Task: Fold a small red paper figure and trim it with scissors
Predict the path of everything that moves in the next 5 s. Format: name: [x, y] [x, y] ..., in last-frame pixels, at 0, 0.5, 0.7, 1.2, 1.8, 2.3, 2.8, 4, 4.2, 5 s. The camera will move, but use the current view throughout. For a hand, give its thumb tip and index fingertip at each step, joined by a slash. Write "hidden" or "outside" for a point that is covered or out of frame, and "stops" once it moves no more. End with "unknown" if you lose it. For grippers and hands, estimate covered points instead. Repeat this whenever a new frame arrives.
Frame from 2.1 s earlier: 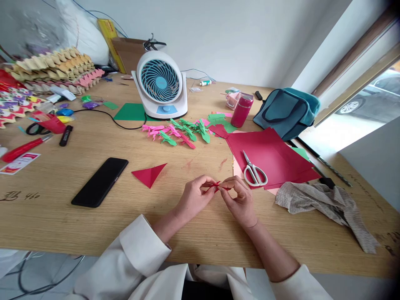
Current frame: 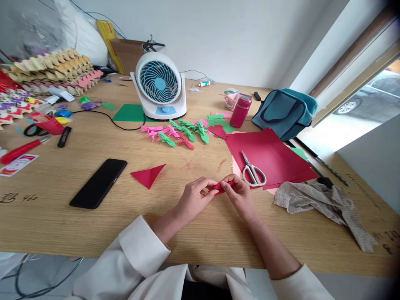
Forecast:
small red folded paper figure: [219, 188] [220, 189] [219, 191] [218, 193] [222, 190] [224, 188] [224, 184] [211, 188] [212, 193] [209, 188]
left hand: [216, 190]/[219, 187] [214, 188]/[216, 190] [213, 189]/[215, 193] [212, 190]/[213, 196] [213, 192]/[213, 196] [217, 192]/[213, 197] [219, 190]/[214, 195] [213, 181]/[207, 187] [215, 183]/[208, 191] [210, 179]/[205, 186]
right hand: [222, 183]/[222, 185] [220, 185]/[219, 188] [219, 187]/[218, 191] [220, 186]/[220, 191] [224, 183]/[225, 186] [221, 183]/[224, 188] [223, 182]/[221, 184] [209, 195]/[214, 201] [210, 191]/[216, 201] [207, 198]/[207, 203]

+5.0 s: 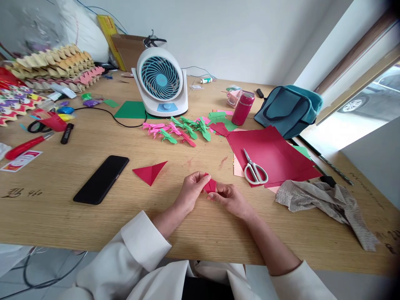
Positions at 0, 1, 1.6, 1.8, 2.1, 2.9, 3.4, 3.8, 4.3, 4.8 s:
right hand: [209, 195]/[208, 201] [209, 191]/[212, 198] [209, 193]/[213, 200] [208, 194]/[218, 201] [208, 195]/[219, 202] [210, 192]/[216, 200] [211, 190]/[215, 199] [209, 191]/[215, 200] [210, 191]/[215, 199] [212, 189]/[219, 197]

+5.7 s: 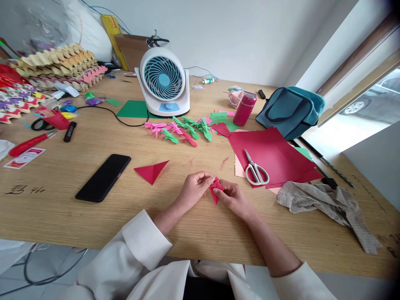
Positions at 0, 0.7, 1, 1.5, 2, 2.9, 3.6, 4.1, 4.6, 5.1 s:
left hand: [216, 178]/[215, 183] [217, 179]/[215, 184] [216, 180]/[214, 184] [217, 181]/[215, 185] [217, 181]/[216, 186] [215, 177]/[212, 182] [213, 177]/[211, 180] [209, 181]/[219, 175] stops
right hand: [213, 189]/[220, 198] [212, 190]/[218, 199] [212, 190]/[218, 199] [212, 191]/[217, 199] [212, 193]/[219, 200] [218, 183]/[216, 184] [214, 189]/[213, 186] [220, 185]/[218, 180] stops

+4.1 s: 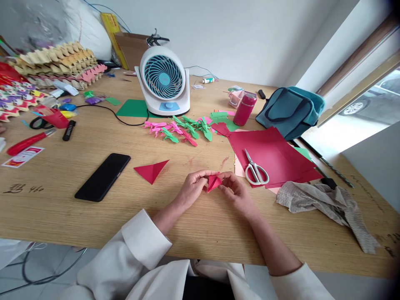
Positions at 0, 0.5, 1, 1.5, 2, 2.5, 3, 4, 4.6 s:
small red folded paper figure: [213, 182] [215, 182] [216, 182] [215, 182] [215, 182] [217, 183] [214, 191] stops
left hand: [209, 180]/[219, 175] [210, 181]/[219, 174] [210, 182]/[219, 173] [215, 181]/[217, 176] [216, 182]/[213, 180] [215, 182]/[215, 181] [211, 187]/[213, 188] [215, 195]/[216, 194] [212, 195]/[214, 197]
right hand: [220, 185]/[218, 180] [221, 185]/[219, 178] [220, 185]/[219, 178] [220, 184]/[219, 179] [218, 186]/[218, 181] [221, 182]/[221, 181] [216, 188]/[216, 190] [221, 190]/[219, 193] [219, 185]/[221, 189]

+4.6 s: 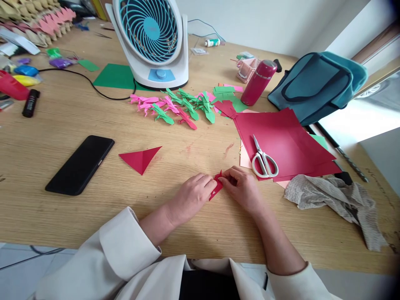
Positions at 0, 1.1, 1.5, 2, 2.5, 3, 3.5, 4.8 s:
left hand: [212, 189]/[214, 190] [210, 195]/[221, 185] [210, 194]/[221, 184] [212, 195]/[220, 186] [211, 194]/[219, 184] [212, 194]/[220, 186] [212, 191]/[221, 182] [210, 186]/[218, 185]
right hand: [221, 178]/[223, 183] [221, 176]/[223, 181] [221, 177]/[223, 180] [227, 179]/[222, 181] [229, 197]/[217, 186] stops

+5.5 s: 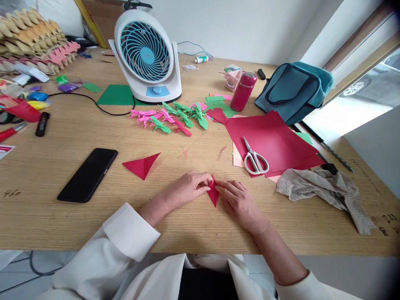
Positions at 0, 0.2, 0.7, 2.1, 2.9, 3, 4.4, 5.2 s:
left hand: [208, 187]/[211, 187] [207, 186]/[209, 185] [209, 187]/[212, 191] [200, 199]/[212, 191] [196, 198]/[212, 191] [198, 199]/[213, 191] [200, 201]/[213, 189] [204, 206]/[211, 188]
right hand: [223, 196]/[212, 188] [222, 197]/[212, 189] [223, 197]/[212, 192] [219, 204]/[212, 198] [219, 204]/[211, 198] [219, 204]/[212, 198] [217, 200]/[211, 190] [216, 200]/[209, 190]

